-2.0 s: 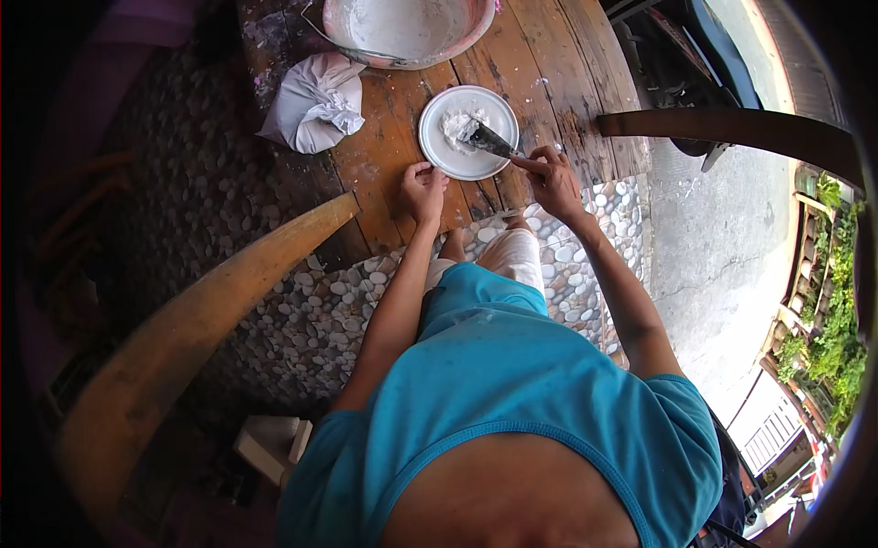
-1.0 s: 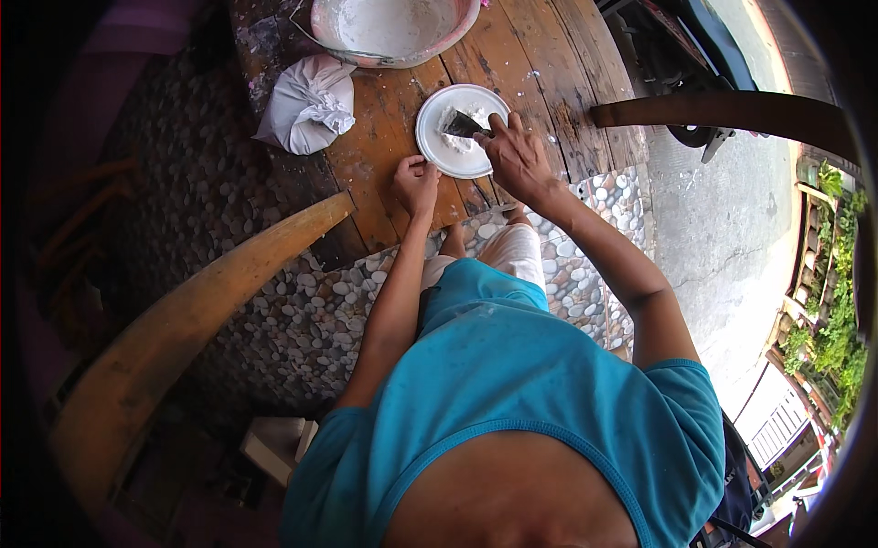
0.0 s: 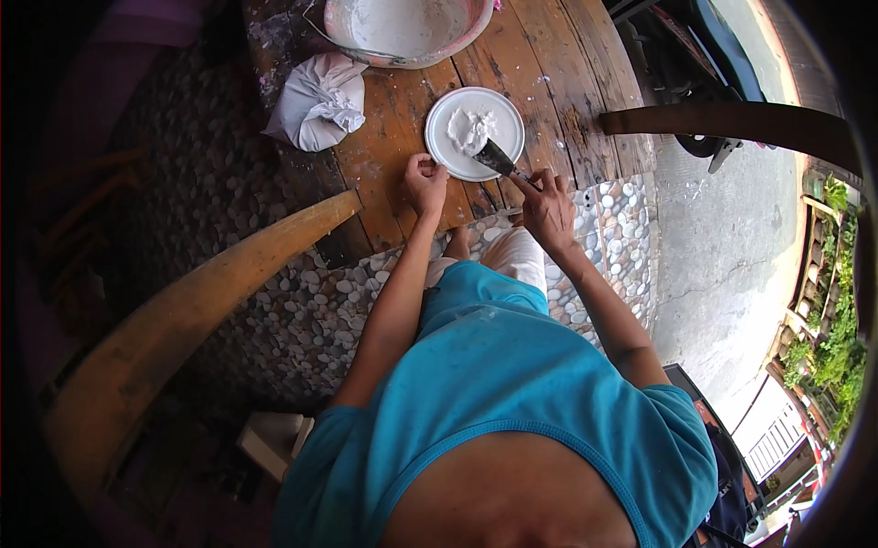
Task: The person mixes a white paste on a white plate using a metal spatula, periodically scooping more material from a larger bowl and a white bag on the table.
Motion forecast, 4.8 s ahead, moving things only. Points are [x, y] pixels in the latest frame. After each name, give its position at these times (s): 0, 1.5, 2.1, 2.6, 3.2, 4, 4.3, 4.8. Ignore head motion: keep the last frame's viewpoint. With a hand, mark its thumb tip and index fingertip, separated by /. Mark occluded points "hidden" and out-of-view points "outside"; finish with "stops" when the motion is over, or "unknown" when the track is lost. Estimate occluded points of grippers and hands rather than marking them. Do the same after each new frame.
metal spatula with dark handle: [501, 163] [500, 152] [515, 165] [499, 135] [495, 142] [487, 137] [497, 138] [506, 142]
left hand: [442, 164]/[431, 158] [442, 163]/[432, 158] [439, 163]/[428, 158] [436, 160]/[424, 155] [437, 161]/[426, 156] [429, 152]/[420, 147] [430, 161]/[418, 149] [450, 184]/[422, 154]
right hand: [533, 199]/[515, 176] [529, 181]/[523, 163] [546, 190]/[536, 177] [530, 169]/[517, 151] [520, 168]/[506, 152] [510, 160]/[495, 145] [524, 171]/[518, 150] [534, 173]/[529, 156]

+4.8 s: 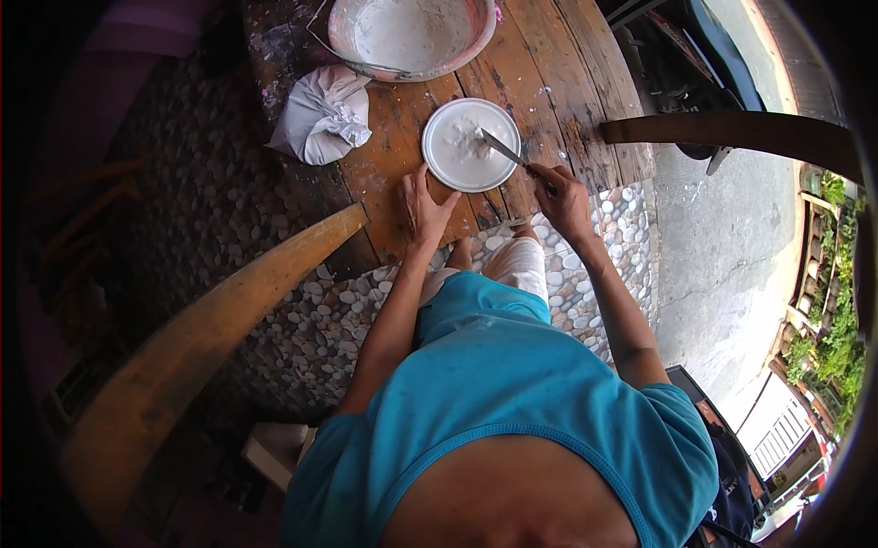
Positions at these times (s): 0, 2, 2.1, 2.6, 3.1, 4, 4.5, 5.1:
metal spatula with dark handle: [510, 153] [492, 68] [492, 68] [500, 49] [522, 131] [548, 152] [507, 77] [486, 71]
pink bucket of white powder: [412, 30] [488, 26] [495, 25] [462, 15] [418, 19] [442, 18] [474, 26] [497, 32]
left hand: [455, 195]/[427, 166] [427, 44]/[437, 47] [432, 44]/[441, 47] [377, 31]/[390, 34] [336, 53]/[339, 48] [364, 51]/[371, 44] [395, 53]/[406, 46] [414, 48]/[420, 36]
right hand: [539, 184]/[533, 167] [510, 83]/[507, 69] [508, 82]/[505, 69] [522, 73]/[522, 55] [554, 162]/[551, 135] [581, 182]/[578, 160] [533, 87]/[533, 79] [505, 91]/[505, 75]

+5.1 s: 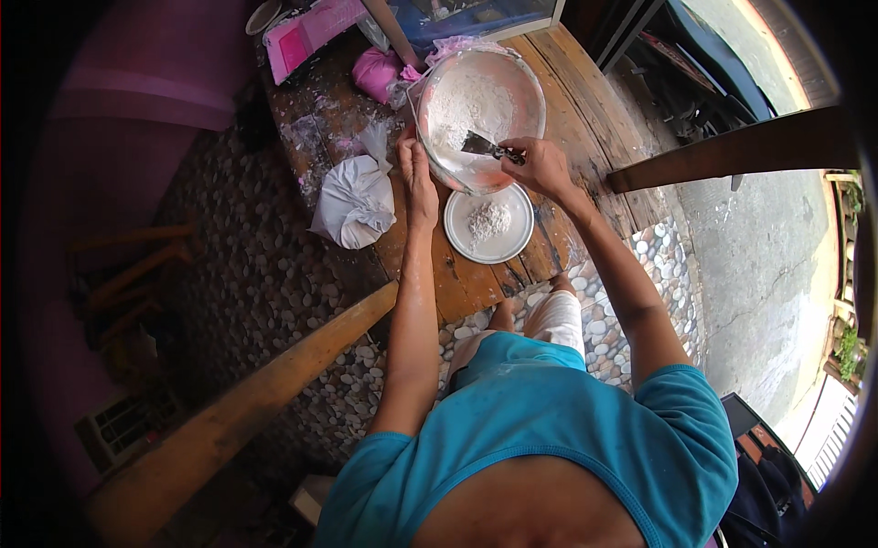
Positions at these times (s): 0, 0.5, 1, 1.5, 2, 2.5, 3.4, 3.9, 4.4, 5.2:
metal spatula with dark handle: [487, 148] [522, 200] [523, 221] [522, 224] [546, 237] [531, 225] [514, 225] [515, 221] [507, 214] [541, 217]
pink bucket of white powder: [480, 118] [420, 105] [425, 112] [420, 123] stops
left hand: [414, 144]/[419, 129] [356, 138]/[363, 135] [369, 154]/[386, 145] [388, 170]/[396, 158] [421, 320]/[420, 309] [368, 340]/[376, 332] [375, 332]/[377, 329] [386, 325]/[379, 330] [402, 330]/[415, 338] [406, 335]/[418, 331]
right hand: [507, 165]/[505, 148] [553, 226]/[549, 204] [555, 246]/[541, 229] [556, 248]/[547, 231] [570, 252]/[568, 234] [554, 244]/[550, 227] [550, 245]/[530, 237] [548, 230]/[533, 222] [538, 217]/[521, 212] [566, 221]/[559, 215]

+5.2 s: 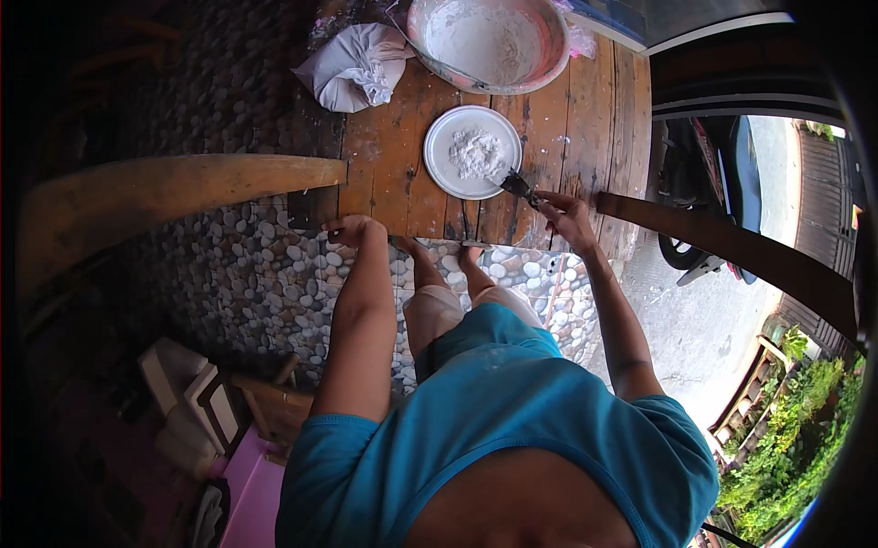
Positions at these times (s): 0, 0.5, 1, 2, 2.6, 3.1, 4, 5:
metal spatula with dark handle: [520, 188] [503, 166] [532, 154] [497, 153] [495, 154] [529, 161] [497, 162] [499, 161]
left hand: [322, 227]/[335, 230] [321, 228]/[336, 232] [322, 228]/[337, 232] [321, 227]/[339, 231] [323, 226]/[338, 233] [364, 191]/[346, 189] [400, 124]/[399, 116] [393, 133]/[407, 125]
right hand: [541, 205]/[537, 197] [526, 193]/[521, 176] [559, 169]/[557, 156] [528, 180]/[511, 170] [520, 172]/[512, 165] [552, 172]/[547, 169] [518, 187]/[513, 170] [525, 194]/[519, 179]

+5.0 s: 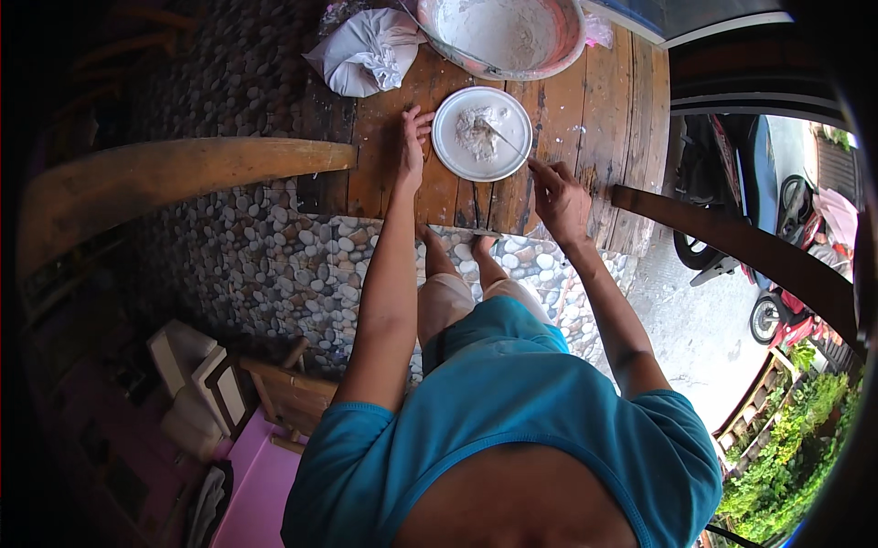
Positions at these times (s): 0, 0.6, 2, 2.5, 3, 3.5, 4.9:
metal spatula with dark handle: [512, 145] [517, 144] [501, 135] [511, 147] [514, 152] [513, 151] [551, 157]
left hand: [404, 114]/[419, 107] [405, 109]/[420, 103] [425, 114]/[422, 104] [433, 121]/[425, 104] [431, 120]/[428, 105] [433, 119]/[429, 105] [463, 175]/[444, 162]
right hand: [538, 180]/[532, 164] [544, 172]/[540, 160] [526, 169]/[515, 151] [537, 170]/[524, 157] [538, 177]/[528, 165] [538, 175]/[530, 165] [573, 159]/[560, 160]

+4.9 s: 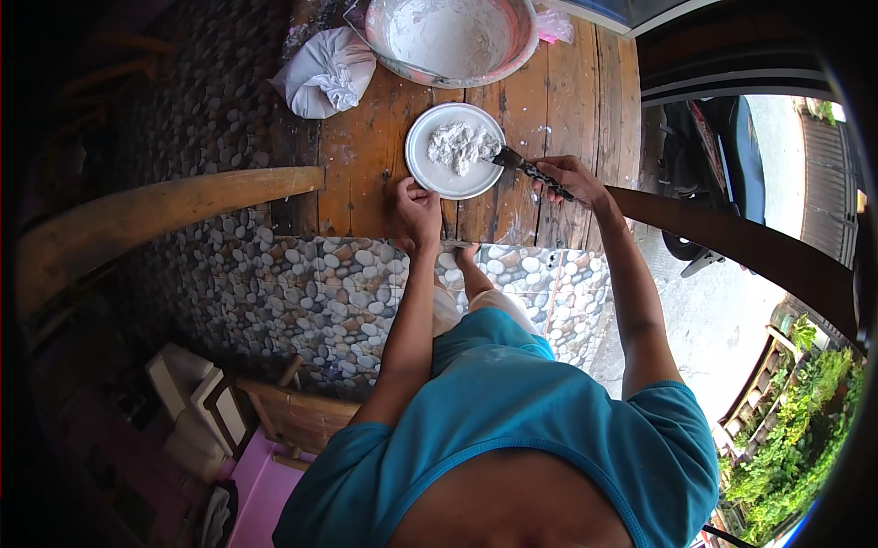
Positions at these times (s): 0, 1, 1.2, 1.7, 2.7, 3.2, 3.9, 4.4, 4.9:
metal spatula with dark handle: [519, 163] [489, 161] [489, 160] [488, 162] [488, 156] [505, 149] [511, 141] [498, 133] [474, 148]
left hand: [433, 189]/[413, 177] [365, 199]/[358, 192] [293, 241]/[284, 240] [306, 234]/[323, 210] [405, 186]/[401, 185] [418, 181]/[410, 178] [409, 171]/[398, 162] [403, 160]/[398, 145] [400, 157]/[400, 145]
right hand: [540, 163]/[529, 166] [514, 183]/[507, 168] [514, 183]/[507, 169] [514, 185]/[508, 170] [515, 182]/[511, 167] [530, 165]/[528, 155] [534, 140]/[527, 141] [515, 121]/[512, 125] [510, 157]/[495, 149]

